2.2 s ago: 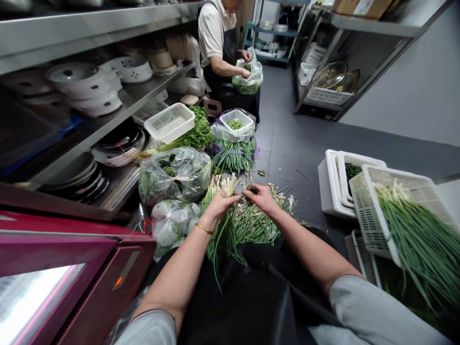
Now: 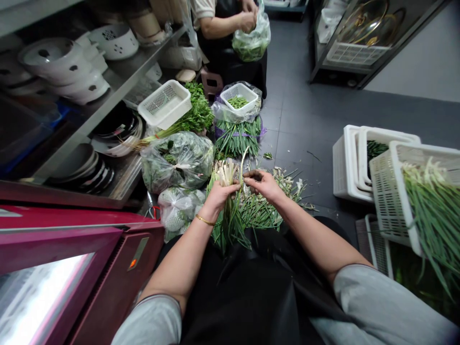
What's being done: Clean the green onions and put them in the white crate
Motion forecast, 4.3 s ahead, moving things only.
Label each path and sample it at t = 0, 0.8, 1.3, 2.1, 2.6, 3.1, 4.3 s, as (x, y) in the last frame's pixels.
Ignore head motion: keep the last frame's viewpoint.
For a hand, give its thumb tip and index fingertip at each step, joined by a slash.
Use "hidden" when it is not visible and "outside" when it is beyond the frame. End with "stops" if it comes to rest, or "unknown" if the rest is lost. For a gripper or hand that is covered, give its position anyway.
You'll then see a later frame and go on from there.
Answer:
bunch of peeled green onions: (228, 199) (231, 201) (200, 193) (203, 187) (233, 209) hidden (238, 203)
single green onion: hidden hidden hidden (239, 182) (259, 188) hidden (250, 189)
left hand: (243, 186)/(238, 183) (248, 192)/(244, 190) (199, 188)/(204, 191) (209, 181)/(212, 184) (251, 191)/(249, 187) unknown
right hand: (241, 183)/(244, 181) (251, 175)/(254, 175) (248, 184)/(252, 182) (242, 168)/(244, 168) (259, 181)/(263, 182) (267, 185)/(264, 179) (300, 159)/(299, 166)

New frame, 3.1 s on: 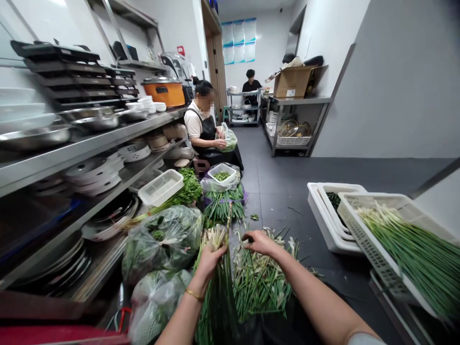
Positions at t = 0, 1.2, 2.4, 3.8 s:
right hand: (244, 249)/(241, 242) (255, 220)/(258, 226) (240, 223)/(242, 228) (236, 234)/(232, 233)

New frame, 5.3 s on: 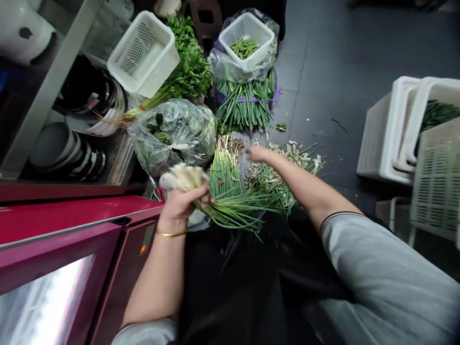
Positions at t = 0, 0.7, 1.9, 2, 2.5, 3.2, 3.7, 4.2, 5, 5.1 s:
bunch of peeled green onions: (208, 199) (190, 185) (247, 191) (247, 193) (240, 193) (239, 190) (245, 197) (247, 200) (246, 195) (245, 195)
single green onion: hidden (233, 158) (266, 168) (267, 170) (257, 173) (250, 169) (261, 178) (263, 182) (256, 180) (254, 177)
left hand: (200, 192)/(197, 188) (197, 171)/(192, 172) (271, 177)/(264, 165) (272, 179)/(265, 165) (258, 178)/(252, 168) (252, 180)/(244, 171) (268, 186)/(260, 171) (270, 189)/(263, 172) (249, 175)/(244, 165) (250, 174)/(243, 165)
right hand: (239, 141)/(239, 144) (233, 152)/(236, 151) (269, 173)/(271, 172) (272, 169)/(271, 168) (286, 169)/(287, 171) (428, 130)/(400, 144) (266, 171)/(270, 174) (272, 178)/(279, 184) (255, 183)/(257, 180) (255, 183)/(259, 180)

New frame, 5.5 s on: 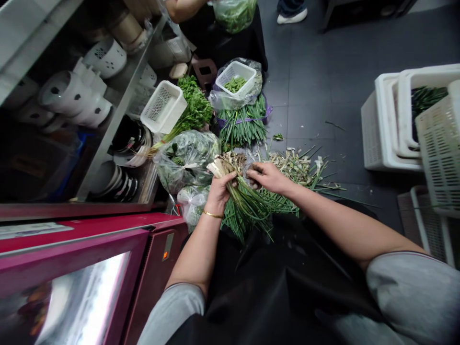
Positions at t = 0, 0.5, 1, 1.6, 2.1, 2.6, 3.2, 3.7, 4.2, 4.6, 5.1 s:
bunch of peeled green onions: (236, 190) (233, 188) (233, 191) (235, 191) (236, 191) (238, 192) (234, 191) (239, 198) (235, 200) (246, 192) (246, 206)
single green onion: (241, 179) (239, 184) (239, 185) (244, 177) (244, 174) (244, 173) (243, 172) (246, 188) hidden hidden hidden
left hand: (238, 172)/(234, 172) (235, 170)/(233, 171) (240, 176)/(237, 174) (246, 178)/(241, 172) (246, 179)/(241, 173) (250, 178)/(244, 173) (245, 179)/(239, 176) (249, 190)/(242, 185) (244, 191)/(239, 181) (257, 189)/(256, 175) (262, 196)/(259, 190)
right hand: (247, 171)/(247, 177) (239, 193)/(244, 185) (245, 195)/(249, 197) (245, 179)/(249, 178) (245, 177)/(245, 174) (244, 173)/(250, 173) (254, 169)/(250, 170) (325, 117)/(317, 117) (303, 135)/(307, 131) (253, 173)/(254, 176) (240, 187)/(229, 170)

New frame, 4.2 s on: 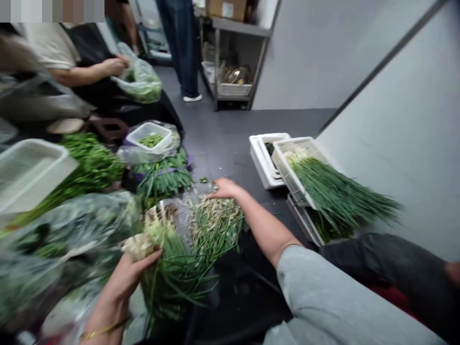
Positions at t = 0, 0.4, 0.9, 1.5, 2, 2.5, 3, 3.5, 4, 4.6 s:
bunch of peeled green onions: (155, 266) (166, 251) (168, 268) (70, 305) (64, 282) (122, 273) (142, 260) (140, 252) (140, 253) (152, 259)
single green onion: hidden hidden hidden hidden hidden (164, 225) (149, 228) (142, 224) (144, 223) (157, 234)
long green onion: hidden hidden hidden hidden hidden (173, 215) (172, 214) (167, 219) (167, 217) (207, 183)
left hand: (165, 250)/(160, 239) (177, 242)/(176, 225) (185, 247)/(181, 242) (66, 297)/(82, 289) (71, 269)/(77, 275) (125, 241)/(123, 244) (154, 232)/(153, 226) (145, 231)/(144, 226) (150, 231)/(146, 229) (163, 240)/(157, 236)
right hand: (203, 182)/(209, 177) (167, 227)/(170, 229) (152, 251)/(134, 235) (171, 203)/(171, 202) (159, 231)/(163, 225) (168, 224)/(168, 221) (160, 229)/(162, 228) (152, 232)/(157, 228) (151, 236)/(158, 229) (193, 179)/(194, 181)

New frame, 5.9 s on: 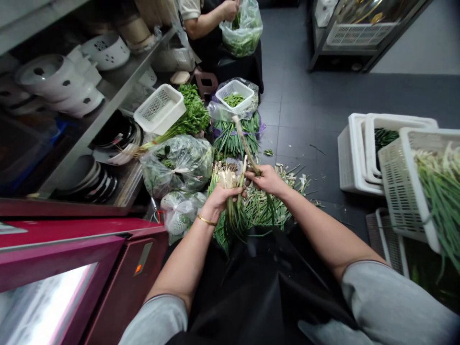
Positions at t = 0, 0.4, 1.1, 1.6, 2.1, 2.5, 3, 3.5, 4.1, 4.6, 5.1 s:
bunch of peeled green onions: (230, 201) (227, 202) (226, 199) (223, 193) (224, 196) (226, 199) (227, 200) (234, 206) (224, 195) (221, 197) (219, 195)
single green onion: (240, 185) (237, 186) (233, 185) (224, 175) (228, 177) (232, 179) (235, 184) hidden hidden hidden hidden
long green onion: (257, 171) (285, 157) (259, 169) (242, 183) (239, 189) (256, 169) (332, 141) (238, 178) (246, 167) (233, 188) (228, 187)
left hand: (245, 189)/(245, 178) (239, 190)/(241, 185) (236, 189)/(237, 183) (222, 181)/(223, 176) (226, 183)/(227, 178) (233, 186)/(234, 178) (235, 191)/(231, 187) (246, 199)/(242, 189) (227, 177)/(224, 174) (233, 187)/(229, 184) (229, 175)/(225, 173)
right hand: (242, 174)/(248, 180) (268, 160)/(269, 156) (249, 175)/(250, 176) (234, 189)/(235, 192) (234, 194)/(238, 196) (243, 173)/(242, 176) (298, 140)/(294, 145) (235, 174)/(233, 171) (240, 168)/(237, 171) (225, 196)/(226, 198) (228, 196)/(232, 196)

